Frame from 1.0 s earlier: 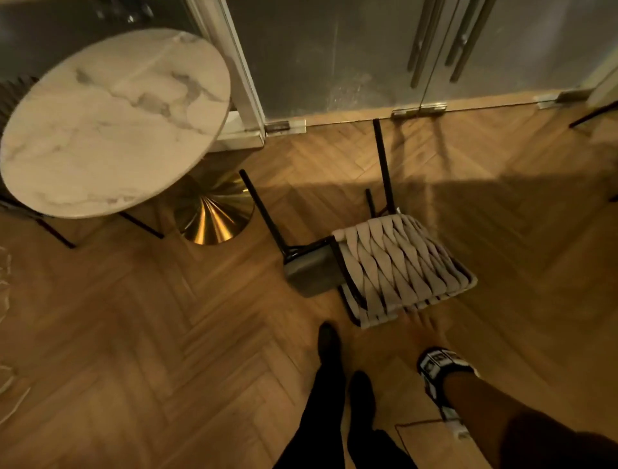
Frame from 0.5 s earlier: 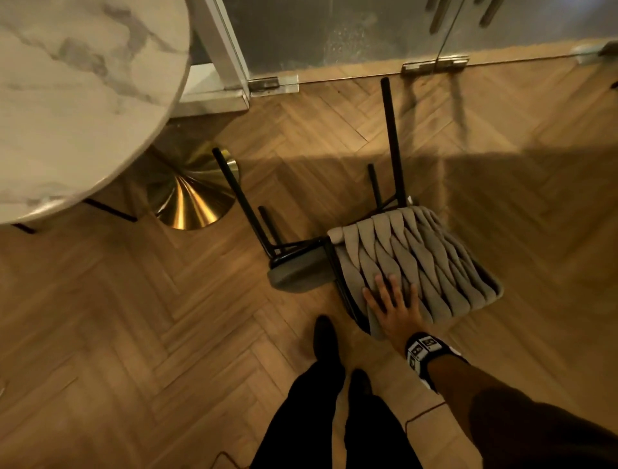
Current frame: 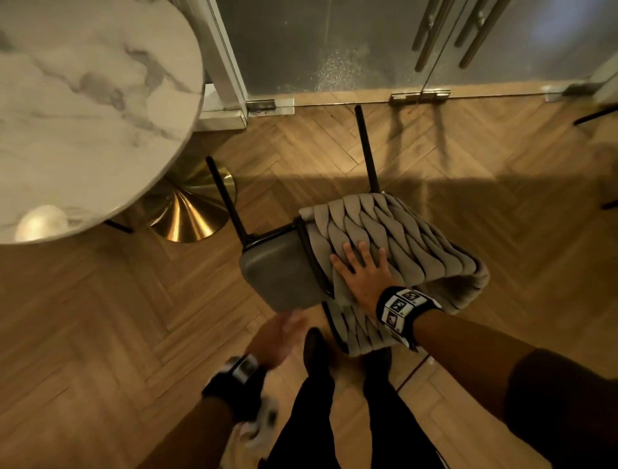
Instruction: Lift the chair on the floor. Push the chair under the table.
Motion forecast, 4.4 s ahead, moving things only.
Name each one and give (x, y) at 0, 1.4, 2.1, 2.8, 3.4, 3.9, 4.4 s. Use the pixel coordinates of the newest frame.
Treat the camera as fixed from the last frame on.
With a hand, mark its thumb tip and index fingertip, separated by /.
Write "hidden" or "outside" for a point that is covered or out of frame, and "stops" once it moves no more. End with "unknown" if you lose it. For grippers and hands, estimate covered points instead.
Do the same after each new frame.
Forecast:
gray woven-back chair: (346, 266) (403, 257) (384, 213) (380, 162) (373, 167) (371, 162) (354, 151)
left hand: (305, 319)/(307, 318) (330, 211)/(316, 197) (354, 338)/(350, 348) (353, 263)/(349, 265) (347, 250)/(346, 254) (380, 255)/(360, 226) (345, 238)/(345, 232)
right hand: (354, 303)/(335, 253) (489, 251)/(487, 248) (459, 143)/(469, 131) (446, 242)/(445, 237) (439, 221)/(440, 212) (437, 248)/(437, 199) (409, 222)/(399, 201)

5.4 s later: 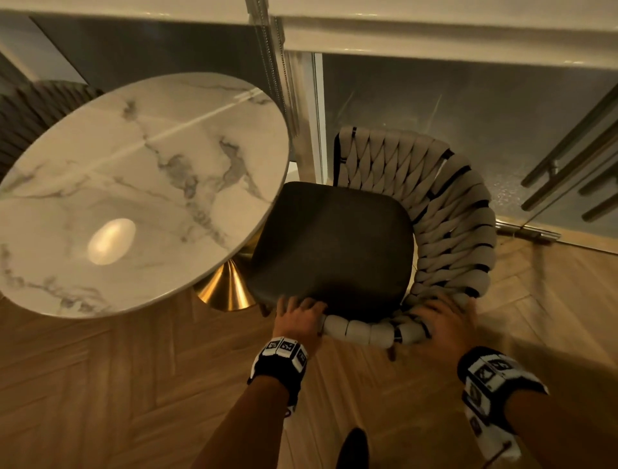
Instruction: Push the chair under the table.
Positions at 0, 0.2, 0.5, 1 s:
left hand: (323, 327)/(327, 303) (306, 322)/(282, 300) (302, 306)/(301, 309) (299, 296)/(297, 303)
right hand: (401, 345)/(408, 315) (431, 306)/(477, 288) (428, 313)/(443, 297) (413, 303)/(437, 297)

